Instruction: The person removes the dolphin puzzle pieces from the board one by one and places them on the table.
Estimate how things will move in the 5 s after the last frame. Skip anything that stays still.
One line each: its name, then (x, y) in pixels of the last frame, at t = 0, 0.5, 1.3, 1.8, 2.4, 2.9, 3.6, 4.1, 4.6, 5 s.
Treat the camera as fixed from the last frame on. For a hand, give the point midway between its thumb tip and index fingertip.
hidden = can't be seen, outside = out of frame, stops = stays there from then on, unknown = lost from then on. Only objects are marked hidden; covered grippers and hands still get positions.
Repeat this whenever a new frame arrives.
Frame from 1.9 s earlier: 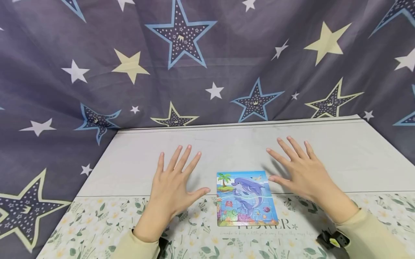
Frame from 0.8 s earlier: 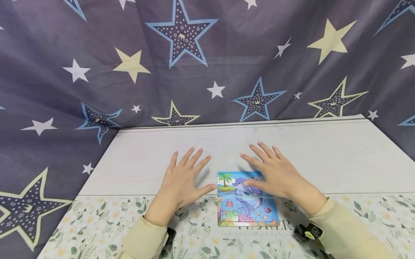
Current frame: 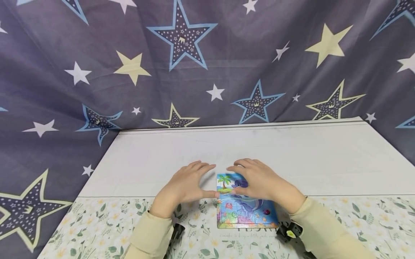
palm tree puzzle piece: (225, 183) (225, 183) (226, 183) (226, 183) (226, 181) (228, 177) (249, 163) (265, 155) (274, 153) (276, 154)
left hand: (213, 178) (217, 183) (219, 186) stops
right hand: (225, 180) (223, 182) (223, 184) (222, 184) (226, 178) (229, 175) (248, 158) (262, 151) (271, 148) (273, 148)

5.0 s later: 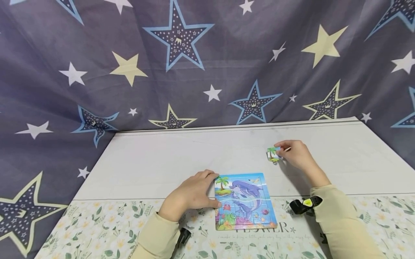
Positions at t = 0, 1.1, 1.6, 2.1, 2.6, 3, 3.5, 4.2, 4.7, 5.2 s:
right hand: (271, 149) (263, 149) (245, 158) (234, 169) (228, 181) (227, 186) (227, 187) (227, 185) (230, 180) (232, 179)

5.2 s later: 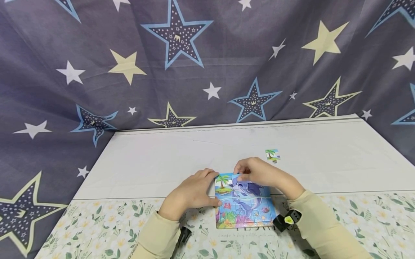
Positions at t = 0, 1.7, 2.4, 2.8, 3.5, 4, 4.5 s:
dolphin head puzzle piece: (241, 178) (272, 157) (284, 152) (291, 151) stops
right hand: (232, 177) (265, 153) (278, 147) (283, 146) (284, 148) (284, 149) (282, 144)

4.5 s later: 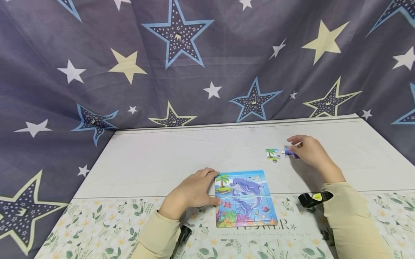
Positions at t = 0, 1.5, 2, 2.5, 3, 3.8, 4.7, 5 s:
sky and dolphin back puzzle piece: (255, 180) (255, 180) (255, 180) (255, 180) (254, 178) (253, 179) (262, 169) (270, 163)
right hand: (282, 144) (246, 178) (245, 182) (246, 183) (246, 182) (246, 177) (256, 165) (264, 159)

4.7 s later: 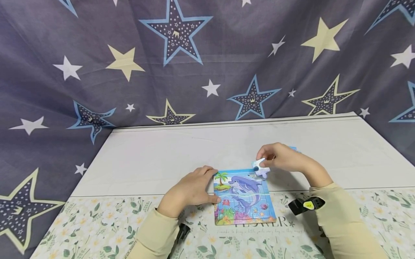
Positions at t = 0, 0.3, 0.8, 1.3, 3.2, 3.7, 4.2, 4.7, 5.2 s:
sky and dolphin back puzzle piece: (261, 168) (269, 161) (279, 155) (291, 148) (309, 151) stops
right hand: (255, 163) (262, 157) (273, 151) (285, 143) (307, 145) (289, 140) (266, 146) (248, 156) (232, 170)

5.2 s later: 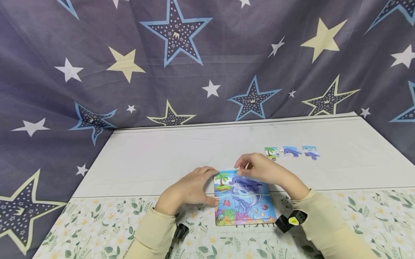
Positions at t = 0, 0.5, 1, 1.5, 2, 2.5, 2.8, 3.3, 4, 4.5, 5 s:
blue water and shoreline puzzle piece: (224, 192) (224, 192) (224, 192) (224, 192) (224, 193) (226, 193) (229, 191) (236, 185) (251, 172) (262, 164) (270, 159)
right hand: (232, 171) (226, 184) (221, 193) (220, 194) (221, 191) (221, 188) (224, 186) (232, 181) (247, 168) (258, 160) (265, 156)

